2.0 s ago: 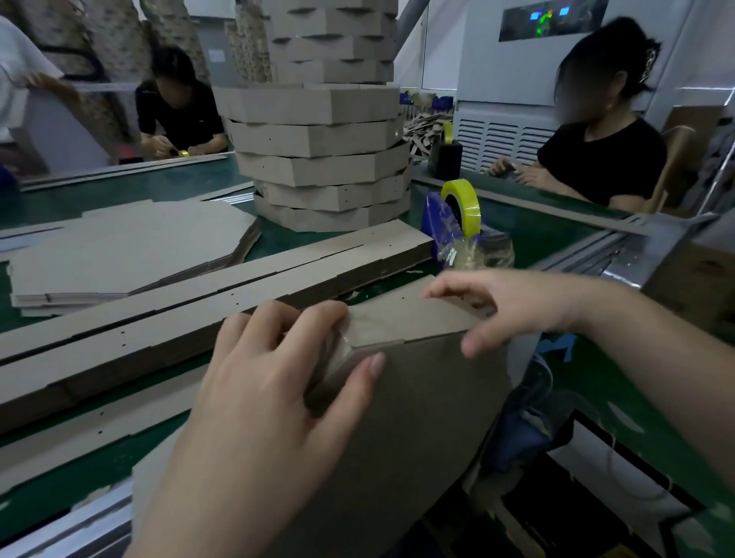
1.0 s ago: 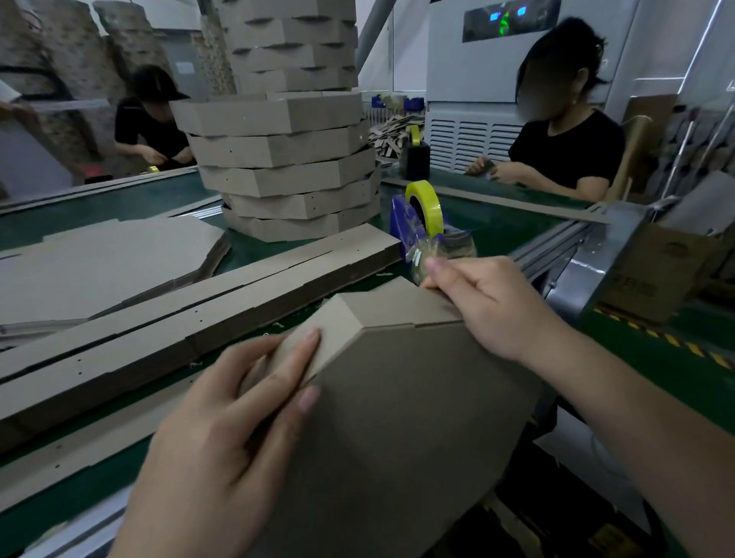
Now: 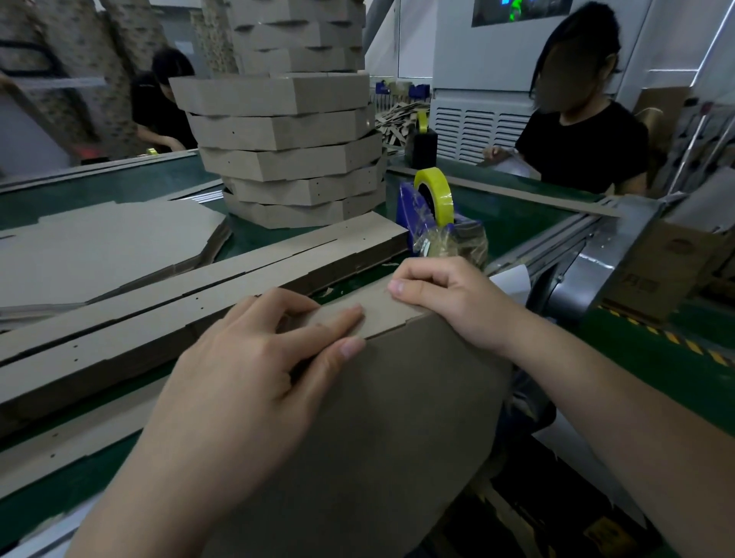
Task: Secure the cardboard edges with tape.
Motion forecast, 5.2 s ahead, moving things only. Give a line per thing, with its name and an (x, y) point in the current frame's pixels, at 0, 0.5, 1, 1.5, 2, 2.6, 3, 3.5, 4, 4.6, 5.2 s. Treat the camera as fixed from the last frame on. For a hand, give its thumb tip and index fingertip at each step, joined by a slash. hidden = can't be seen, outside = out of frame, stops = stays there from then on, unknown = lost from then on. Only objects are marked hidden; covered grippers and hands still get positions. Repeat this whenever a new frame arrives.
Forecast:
octagonal cardboard box: (350, 437) (332, 437) (338, 433) (341, 425) (332, 434) (327, 443) (341, 442) (347, 448) (351, 449) (344, 451) (341, 440)
piece of clear tape: hidden hidden hidden hidden (488, 239) (486, 251) (381, 341) (390, 338) (376, 356) hidden hidden
left hand: (355, 341)/(372, 314) (335, 325)/(351, 301) (345, 327)/(363, 304) (354, 327)/(364, 303) (357, 332)/(348, 327) (356, 322)/(349, 323) (359, 341)/(359, 327) (358, 354)/(394, 320) (383, 345)/(361, 356) (371, 439)/(386, 336) (371, 364)/(384, 318)
right hand: (387, 283)/(386, 306) (450, 204)/(438, 216) (460, 198)/(455, 206) (478, 244)/(480, 260) (506, 250)/(517, 267) (490, 243)/(488, 253) (390, 329)/(382, 357) (401, 348)/(376, 372) (370, 370)/(379, 422) (457, 312)/(430, 306) (447, 301)/(422, 298)

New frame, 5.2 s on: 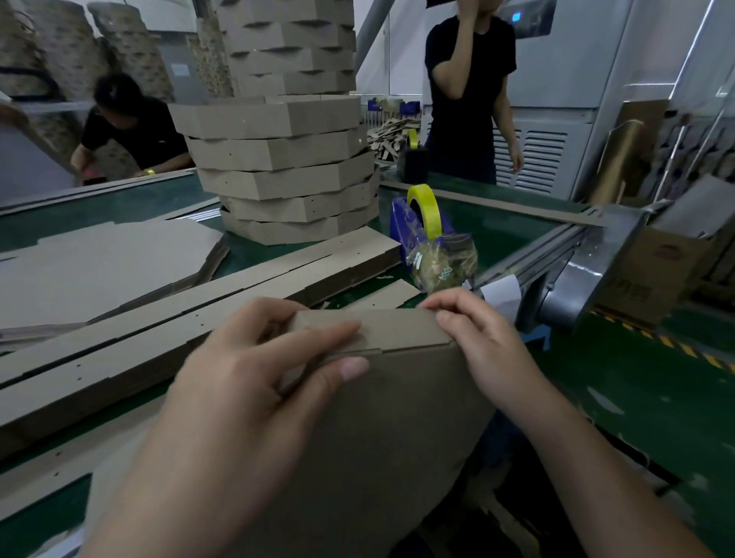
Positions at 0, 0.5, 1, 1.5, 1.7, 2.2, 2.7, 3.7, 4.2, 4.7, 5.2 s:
octagonal cardboard box: (339, 449) (333, 451) (336, 443) (336, 437) (330, 433) (334, 433) (333, 437) (337, 441) (339, 452) (328, 454) (323, 456)
piece of clear tape: hidden hidden hidden hidden hidden hidden (457, 240) (398, 314) (370, 344) (359, 355) (351, 362)
left hand: (363, 374)/(376, 330) (350, 373)/(366, 322) (369, 361)/(385, 326) (354, 352)/(371, 333) (355, 342)/(370, 325) (362, 355)/(381, 330) (359, 352)/(375, 324) (353, 363)/(355, 345) (351, 367)/(356, 351) (340, 374)/(367, 356) (356, 348)/(335, 368)
right hand: (437, 313)/(414, 310) (393, 296)/(378, 298) (373, 300)/(364, 301) (368, 311)/(356, 316) (432, 222)/(424, 233) (440, 228)/(447, 237) (471, 239)/(470, 242) (402, 317)/(393, 324) (377, 348)/(360, 371) (360, 356)/(351, 391) (341, 380)/(332, 407)

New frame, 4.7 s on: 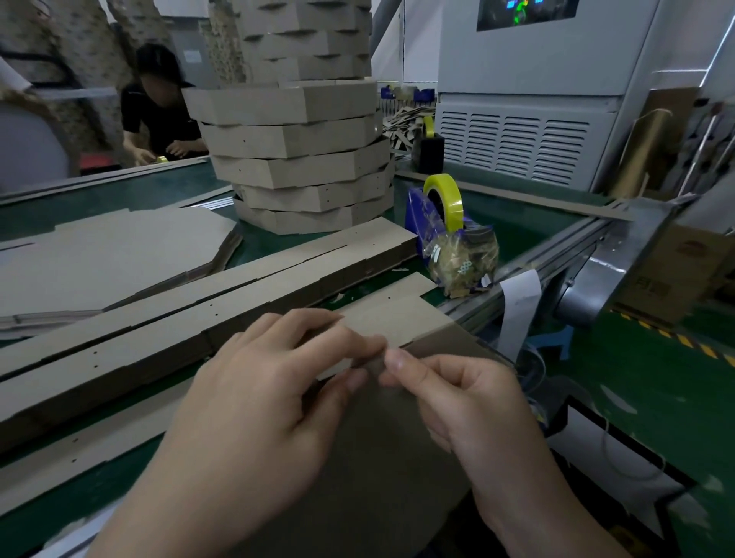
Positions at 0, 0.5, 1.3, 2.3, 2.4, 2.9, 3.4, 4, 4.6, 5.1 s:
octagonal cardboard box: (350, 454) (345, 455) (350, 450) (347, 436) (351, 436) (330, 430) (337, 431) (345, 428) (346, 439) (342, 441)
piece of clear tape: hidden hidden hidden hidden hidden hidden hidden (491, 264) (379, 334) (381, 338)
left hand: (364, 371)/(390, 352) (379, 344)/(356, 364) (429, 357)/(403, 296) (382, 346)/(399, 311) (381, 352)/(398, 312) (350, 327)/(362, 311) (363, 333)/(375, 311) (371, 328)/(379, 308) (374, 335)/(359, 328) (362, 358)/(393, 319)
right hand: (384, 353)/(373, 389) (364, 377)/(352, 404) (474, 309)/(451, 304) (410, 271)/(392, 281) (415, 270)/(393, 287) (476, 203)/(465, 210) (468, 226)/(469, 227) (497, 267)/(498, 287) (388, 332)/(381, 353) (386, 338)/(373, 368)

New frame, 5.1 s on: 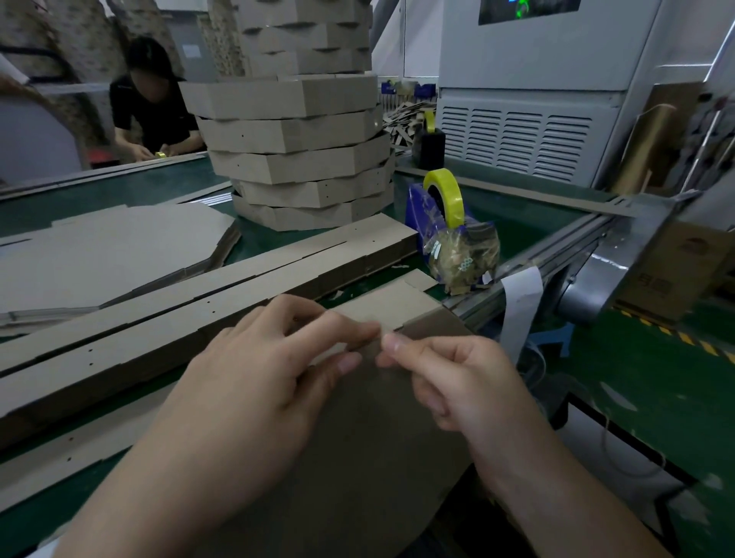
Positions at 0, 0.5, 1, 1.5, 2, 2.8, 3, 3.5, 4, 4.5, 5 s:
octagonal cardboard box: (339, 443) (354, 441) (342, 435) (340, 432) (341, 427) (340, 427) (341, 428) (344, 438) (332, 444) (333, 437) (333, 429)
piece of clear tape: hidden hidden hidden hidden (489, 272) (387, 290) (388, 293) (394, 307) hidden hidden hidden
left hand: (360, 358)/(391, 318) (399, 324)/(362, 341) (395, 340)/(351, 317) (391, 346)/(345, 322) (378, 354)/(366, 303) (388, 355)/(372, 305) (391, 360)/(395, 281) (389, 363)/(407, 280) (363, 368)/(385, 284) (372, 360)/(391, 283) (369, 356)/(373, 289)
right hand: (384, 337)/(371, 367) (389, 336)/(372, 375) (493, 199)/(485, 209) (478, 210)/(475, 212) (495, 269)/(512, 291) (395, 295)/(415, 306) (393, 298)/(412, 309) (399, 309)/(441, 321) (475, 189)/(477, 208) (469, 217)/(471, 217) (494, 266)/(508, 284)

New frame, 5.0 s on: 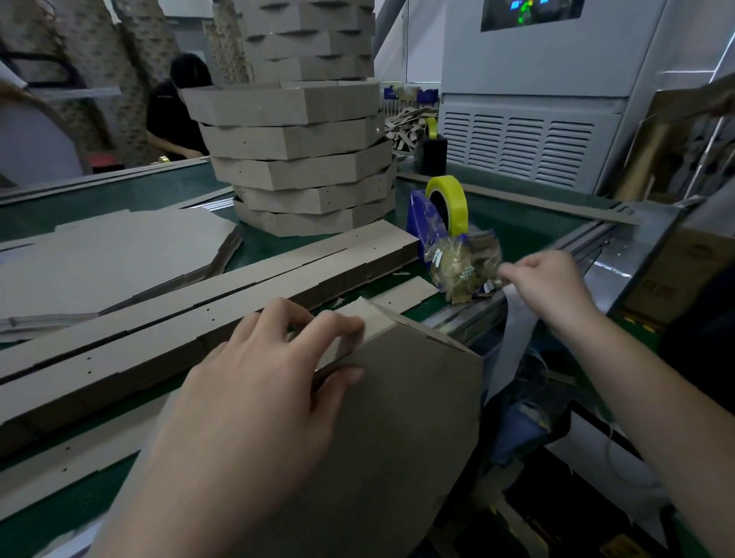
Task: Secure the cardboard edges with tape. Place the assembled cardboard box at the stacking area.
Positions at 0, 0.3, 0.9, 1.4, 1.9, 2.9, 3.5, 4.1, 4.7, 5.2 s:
octagonal cardboard box: (333, 446) (338, 448) (337, 458) (344, 459) (333, 446) outside (273, 49) (269, 58) (278, 60) (281, 66)
piece of clear tape: (496, 274) (413, 264) (368, 319) (378, 328) (370, 336) hidden hidden hidden hidden hidden
left hand: (369, 371)/(375, 301) (382, 375)/(365, 322) (389, 397)/(379, 305) (384, 393)/(386, 306) (386, 388)/(373, 274) unknown
right hand: (497, 274)/(511, 292) (418, 259)/(433, 275) (389, 307)/(405, 315) (381, 329)/(420, 326) (374, 329)/(351, 310) unknown

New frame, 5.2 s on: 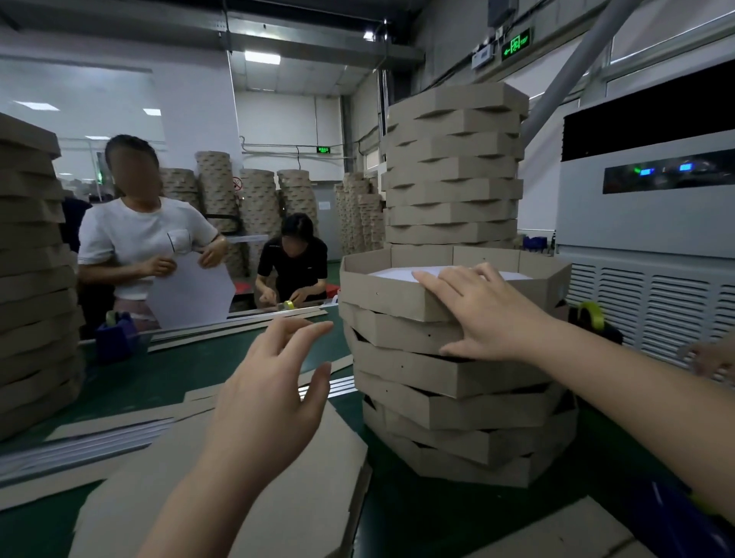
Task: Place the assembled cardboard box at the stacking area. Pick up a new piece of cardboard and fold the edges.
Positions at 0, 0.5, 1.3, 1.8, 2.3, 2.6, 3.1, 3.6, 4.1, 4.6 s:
flat octagonal cardboard sheet: (235, 477) (222, 534) outside hidden hidden hidden hidden hidden hidden hidden
left hand: (329, 368)/(333, 323) (292, 420)/(295, 378) (26, 534)/(3, 500) unknown
right hand: (437, 347)/(418, 266) (283, 544)/(281, 469) outside unknown

